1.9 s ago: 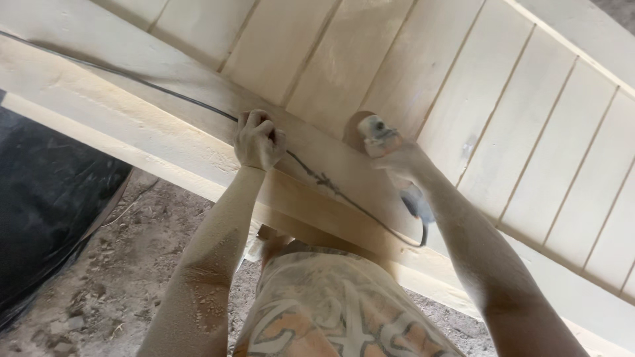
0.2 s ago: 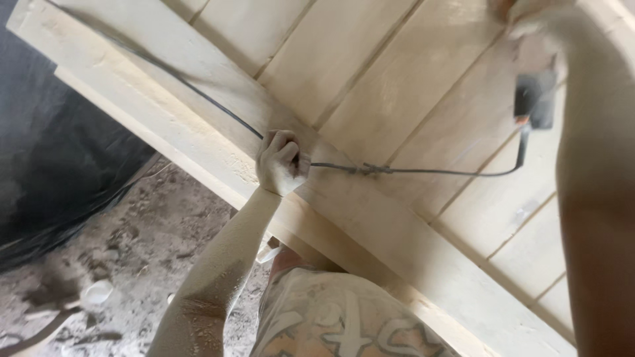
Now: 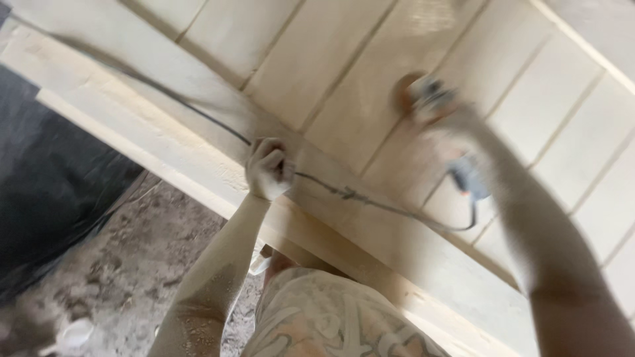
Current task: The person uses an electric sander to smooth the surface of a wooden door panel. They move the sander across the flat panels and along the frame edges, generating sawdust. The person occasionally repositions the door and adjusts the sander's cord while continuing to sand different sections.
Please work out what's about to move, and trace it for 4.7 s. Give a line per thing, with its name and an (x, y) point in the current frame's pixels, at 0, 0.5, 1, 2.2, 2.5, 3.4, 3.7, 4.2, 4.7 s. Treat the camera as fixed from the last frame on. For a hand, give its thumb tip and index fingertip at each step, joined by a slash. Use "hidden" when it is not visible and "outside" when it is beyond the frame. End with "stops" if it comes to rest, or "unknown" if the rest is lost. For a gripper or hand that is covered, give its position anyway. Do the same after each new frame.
electric disc sander: (443, 129) (464, 128) (411, 202) (462, 254) (418, 216) (510, 188) (566, 171) (478, 266) (474, 264)
black power cord: (300, 175) (300, 177) (296, 184) (304, 188) (311, 182) (396, 219) (397, 214) (381, 233) (366, 224)
left hand: (287, 156)/(281, 164) (287, 158)/(283, 165) (288, 157)/(286, 163) (295, 158)/(288, 163) (304, 163)/(303, 141) (396, 214)/(391, 199) (394, 210)/(387, 198) (383, 212)/(379, 197) (367, 203)/(372, 190)
right hand: (401, 115)/(409, 99) (411, 134)/(423, 121) (392, 205)/(407, 190) (438, 250)/(454, 243) (398, 214)/(408, 189) (513, 191)/(519, 184) (581, 160)/(583, 157) (466, 266)/(476, 254) (457, 257)/(470, 249)

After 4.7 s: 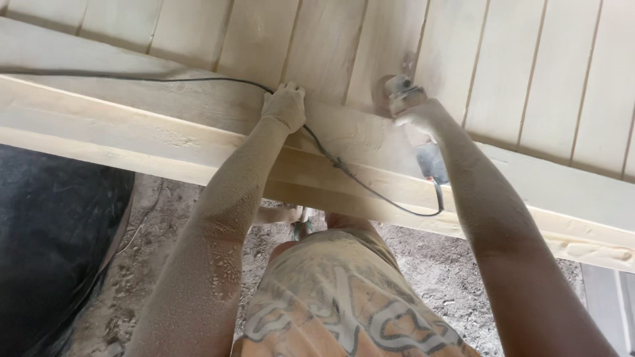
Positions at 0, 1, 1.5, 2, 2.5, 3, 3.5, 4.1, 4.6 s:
electric disc sander: (415, 124) (450, 42) (470, 110) (452, 93) (497, 42) (489, 138) (480, 135) (499, 131) (546, 100)
black power cord: (308, 130) (318, 108) (355, 157) (371, 164) (373, 164) (375, 152) (380, 155) (378, 155) (461, 186)
left hand: (297, 107)/(299, 97) (306, 95)/(304, 90) (344, 137)/(332, 115) (361, 123)/(349, 111) (365, 125)/(360, 124) (366, 127)/(363, 128) (369, 128)/(362, 131) (371, 131)/(362, 132) (450, 170)/(443, 173)
right hand: (397, 123)/(408, 115) (429, 45)/(431, 38) (447, 115)/(449, 107) (423, 109)/(421, 101) (438, 55)/(433, 49) (473, 153)/(474, 142) (457, 141)/(459, 127) (483, 125)/(486, 115) (529, 100)/(532, 94)

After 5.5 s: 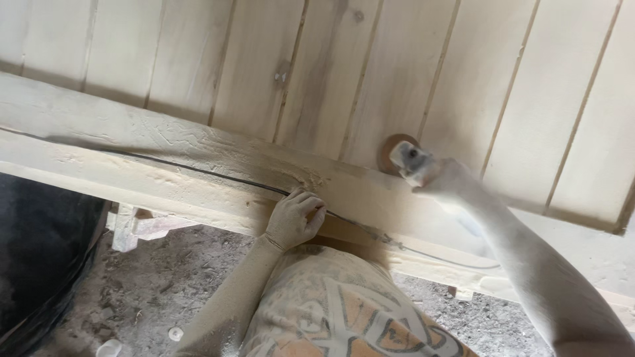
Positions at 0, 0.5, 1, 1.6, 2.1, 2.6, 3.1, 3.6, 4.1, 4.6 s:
electric disc sander: (432, 178) (463, 150) (468, 178) (465, 156) (525, 168) (511, 207) (484, 160) (518, 215) (529, 213) (559, 246)
black power cord: (330, 213) (349, 219) (366, 183) (356, 176) (388, 191) (376, 212) (374, 200) (396, 217) (388, 235) (374, 237)
left hand: (323, 209)/(321, 207) (341, 212)/(341, 210) (360, 181)/(362, 170) (350, 177)/(347, 166) (384, 202)/(379, 190) (372, 213)/(365, 205) (370, 202)/(370, 184) (393, 219)/(386, 211) (384, 237)/(375, 229) (365, 242)/(365, 228)
right hand: (421, 193)/(425, 186) (445, 156)/(448, 143) (458, 192)/(460, 183) (454, 170)/(459, 160) (504, 188)/(510, 181) (490, 217)/(499, 208) (477, 172)/(481, 160) (504, 222)/(506, 210) (498, 216)/(500, 206) (530, 234)/(537, 222)

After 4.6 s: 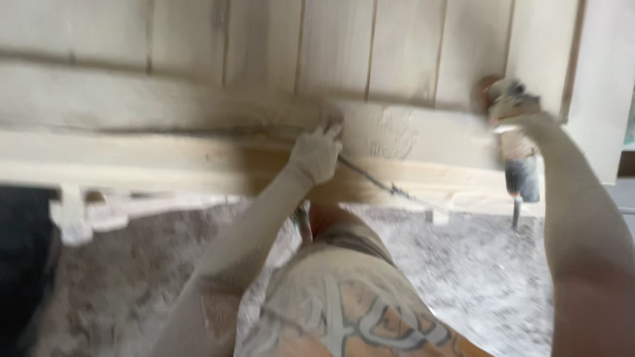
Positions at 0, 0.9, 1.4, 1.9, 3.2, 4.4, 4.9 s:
electric disc sander: (516, 137) (563, 122) (590, 97) (601, 71) (599, 51) (606, 103) (612, 186)
black power cord: (345, 163) (512, 209) (520, 210) (520, 222) (491, 197) (503, 219) (368, 239)
left hand: (337, 169)/(335, 156) (509, 215)/(497, 208) (522, 218)/(509, 206) (529, 227)/(505, 222) (497, 202)/(477, 203) (513, 216)/(491, 215) (414, 245)/(401, 242)
right hand: (489, 131)/(494, 122) (556, 128)/(549, 109) (581, 105)/(571, 89) (583, 74)/(572, 63) (586, 44)/(576, 35) (585, 119)/(571, 102) (594, 186)/(594, 178)

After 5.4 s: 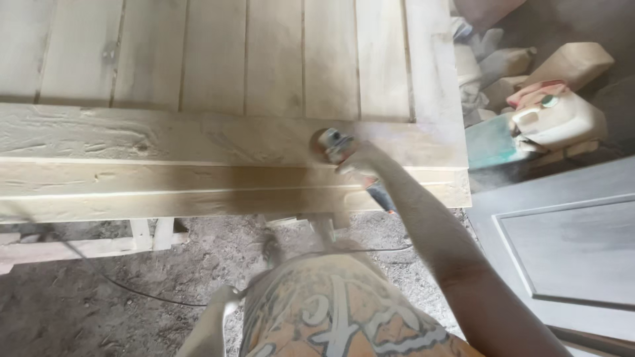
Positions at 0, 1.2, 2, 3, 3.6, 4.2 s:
electric disc sander: (354, 167) (469, 143) (460, 136) (451, 103) outside outside
black power cord: (203, 305) (367, 245) (412, 195) (499, 154) (464, 90) (454, 97)
left hand: (251, 289)/(244, 291) (355, 257)/(349, 259) (414, 197)/(409, 207) (496, 159)/(492, 162) (463, 101)/(463, 103) (453, 104)/(451, 106)
right hand: (342, 173)/(344, 160) (465, 150)/(460, 145) (470, 147)/(457, 137) (460, 109)/(447, 101) outside outside

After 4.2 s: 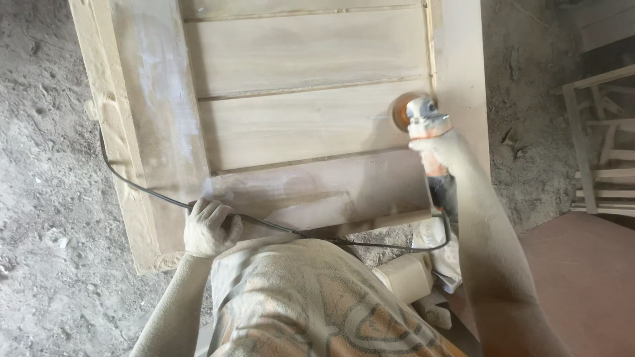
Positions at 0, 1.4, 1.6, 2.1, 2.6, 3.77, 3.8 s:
electric disc sander: (431, 147) (414, 139) (360, 124) (396, 162) (414, 108) (269, 210) (258, 211)
black power cord: (248, 218) (240, 221) (241, 223) (244, 220) (244, 219) (173, 280) (171, 281)
left hand: (236, 216)/(230, 214) (229, 220)/(224, 220) (230, 220)/(225, 217) (231, 219)/(229, 216) (231, 218)/(228, 215) (162, 270)/(158, 272) (161, 271)/(156, 274)
right hand: (411, 146)/(417, 140) (394, 133)/(398, 127) (343, 125)/(349, 115) (377, 164)/(388, 156) (395, 109)/(400, 101) (252, 219)/(262, 205) (245, 221)/(258, 208)

